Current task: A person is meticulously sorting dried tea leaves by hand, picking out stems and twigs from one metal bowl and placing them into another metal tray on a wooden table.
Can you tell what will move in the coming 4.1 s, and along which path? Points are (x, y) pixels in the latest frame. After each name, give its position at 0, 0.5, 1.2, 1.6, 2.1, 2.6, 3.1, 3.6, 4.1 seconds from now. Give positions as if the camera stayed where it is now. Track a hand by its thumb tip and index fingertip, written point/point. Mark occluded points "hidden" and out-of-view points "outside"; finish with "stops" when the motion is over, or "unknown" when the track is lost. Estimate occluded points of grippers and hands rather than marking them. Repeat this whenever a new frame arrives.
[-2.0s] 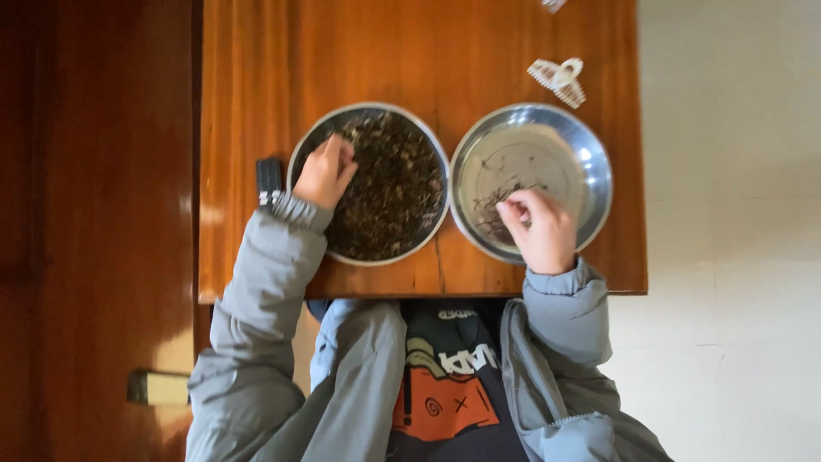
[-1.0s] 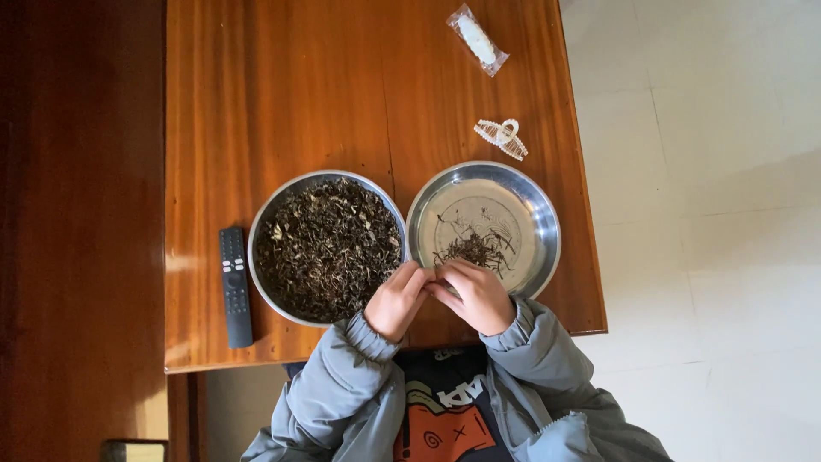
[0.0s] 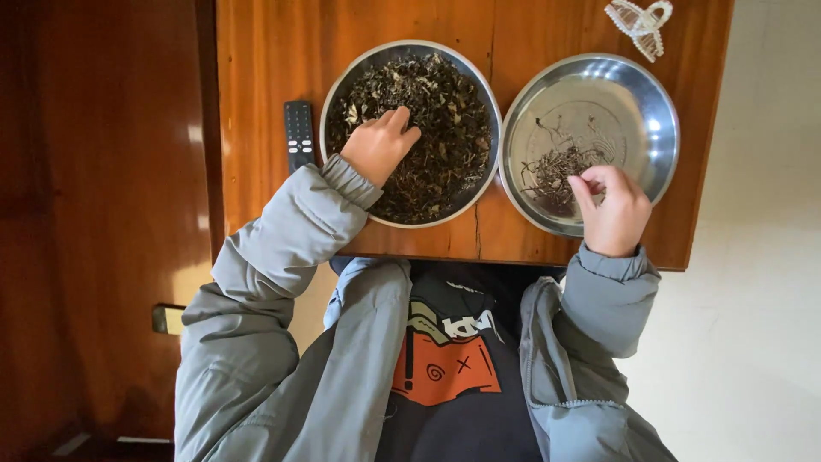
thin brown tea stem: hidden hidden hidden hidden hidden (482, 180) (512, 192) hidden hidden
left hand: (407, 129)/(407, 138) (409, 134)/(401, 139) (433, 158)/(419, 151) (422, 157)/(419, 149) (423, 160)/(416, 154) (476, 178)/(462, 177) (483, 188)/(463, 193) (412, 172)/(394, 171) (407, 164)/(398, 165)
right hand: (569, 176)/(587, 179) (581, 172)/(594, 177) (579, 173)/(591, 173) (567, 176)/(580, 172) (555, 180)/(566, 178) (498, 194)/(499, 177) (515, 190)/(520, 191) (575, 165)/(585, 170) (549, 175)/(559, 174)

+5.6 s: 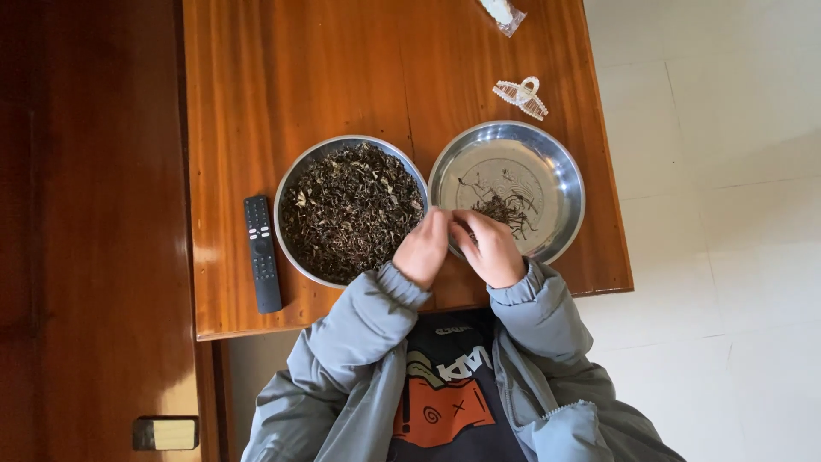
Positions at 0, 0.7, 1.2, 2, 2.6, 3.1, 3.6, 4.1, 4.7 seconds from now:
thin brown tea stem: (450, 216) (480, 221) (492, 216) hidden hidden hidden hidden hidden hidden
thin brown tea stem: hidden hidden hidden hidden hidden hidden (449, 221) (480, 210) hidden
left hand: (450, 225)/(449, 217) (479, 224)/(473, 225) (385, 206)/(378, 213) (364, 228)/(358, 217) (367, 221)/(360, 221) (381, 221)/(379, 218) (443, 225)/(444, 231) (339, 225)/(340, 229) (335, 226)/(345, 222)
right hand: (447, 226)/(448, 215) (485, 218)/(478, 216) (501, 207)/(496, 208) (494, 205)/(495, 199) (482, 211)/(486, 207) (460, 223)/(461, 215) (448, 229)/(448, 226) (482, 211)/(482, 205) (474, 214)/(477, 209)

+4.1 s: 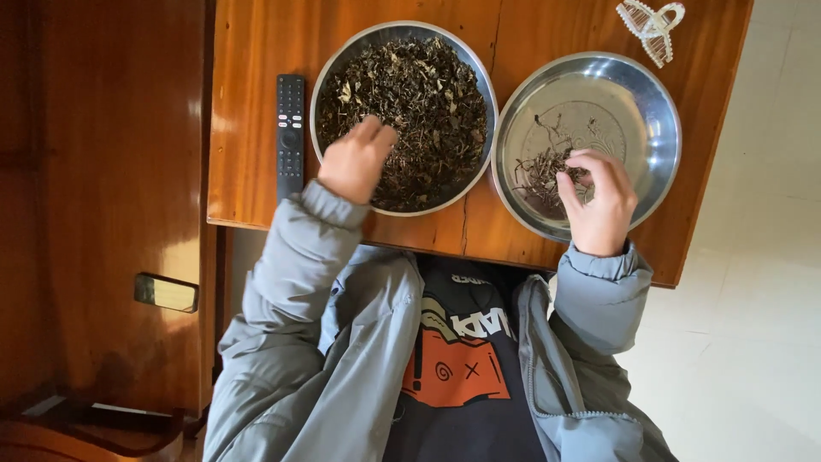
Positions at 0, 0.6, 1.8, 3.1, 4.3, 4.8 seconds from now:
thin brown tea stem: hidden hidden hidden hidden (512, 190) (572, 175)
left hand: (391, 139)/(391, 144) (383, 138)/(396, 136) (408, 152)/(398, 146) (520, 170)/(519, 172) (512, 189)/(504, 183) (378, 92)/(373, 85)
right hand: (565, 169)/(570, 162) (554, 169)/(561, 165) (517, 178)/(521, 177) (528, 173)/(530, 169) (516, 186)/(516, 186) (571, 178)/(580, 171)

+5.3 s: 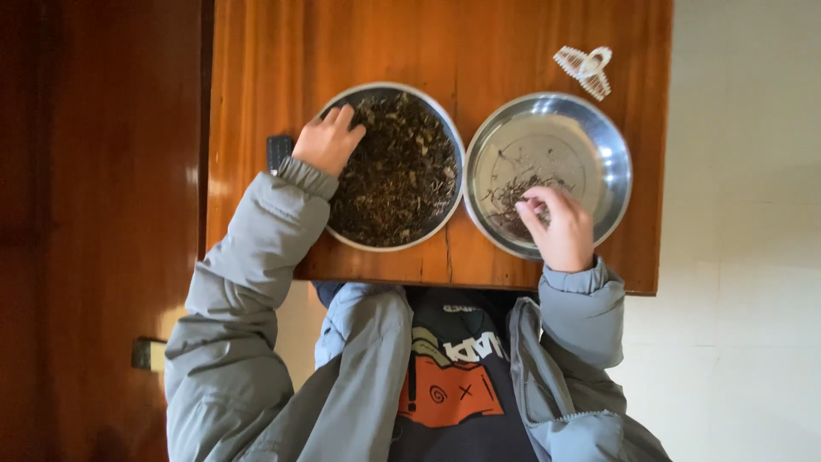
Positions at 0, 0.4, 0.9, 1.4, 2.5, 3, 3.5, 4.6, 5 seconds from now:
thin brown tea stem: hidden hidden hidden hidden hidden hidden hidden (486, 209) (516, 197)
left hand: (351, 127)/(357, 129) (349, 137)/(350, 135) (361, 155)/(363, 152) (467, 209)/(474, 201) (380, 138)/(371, 132) (381, 140)/(373, 136) (375, 138)/(374, 139) (483, 213)/(478, 212) (395, 167)/(386, 163)
right hand: (521, 203)/(527, 196) (514, 204)/(517, 198) (504, 207)/(507, 201) (480, 214)/(485, 209) (523, 201)/(531, 200) (522, 202)/(527, 200) (514, 203)/(521, 200) (478, 217)/(482, 212) (516, 199)/(519, 199)

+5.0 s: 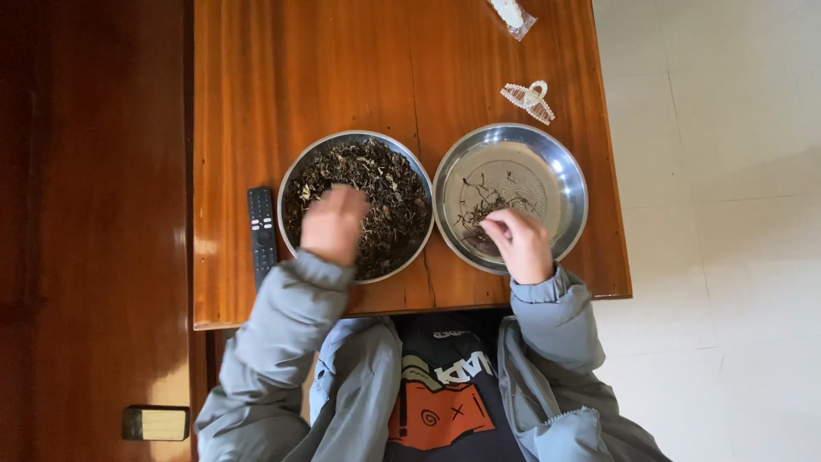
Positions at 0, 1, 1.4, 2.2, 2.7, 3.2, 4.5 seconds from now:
left hand: (369, 205)/(361, 202) (324, 206)/(324, 191) (321, 186)/(318, 178) (298, 204)/(301, 208) (306, 204)/(305, 212) (311, 209)/(305, 206) (356, 224)/(349, 226)

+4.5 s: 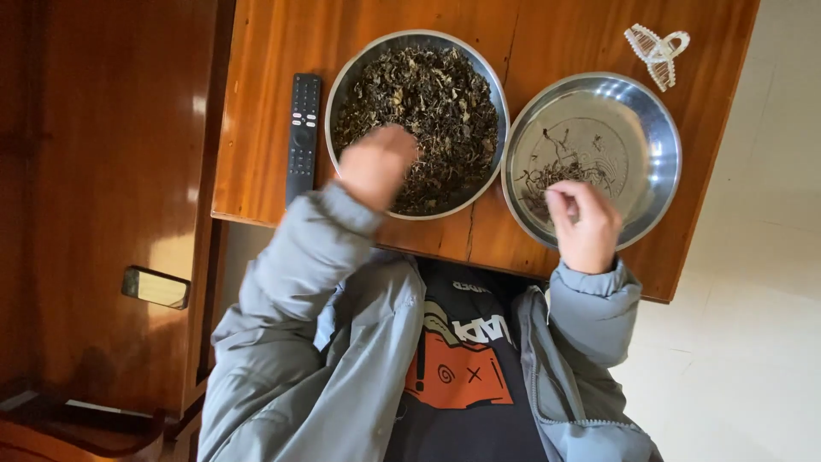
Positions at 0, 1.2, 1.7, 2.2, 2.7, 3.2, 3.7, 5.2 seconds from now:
thin brown tea stem: hidden hidden hidden (522, 193) (525, 193) (577, 186) hidden hidden
left hand: (414, 151)/(407, 151) (357, 138)/(350, 136) (427, 145)/(425, 150) (519, 190)/(512, 189) (524, 191)/(519, 190) (352, 113)/(347, 115) (358, 119)/(350, 114) (511, 196)/(503, 195)
right hand: (555, 188)/(553, 187) (550, 191)/(553, 186) (536, 195)/(537, 186) (532, 193)/(531, 180) (531, 194)/(533, 189) (583, 185)/(580, 182) (572, 187)/(574, 182) (522, 198)/(527, 195)

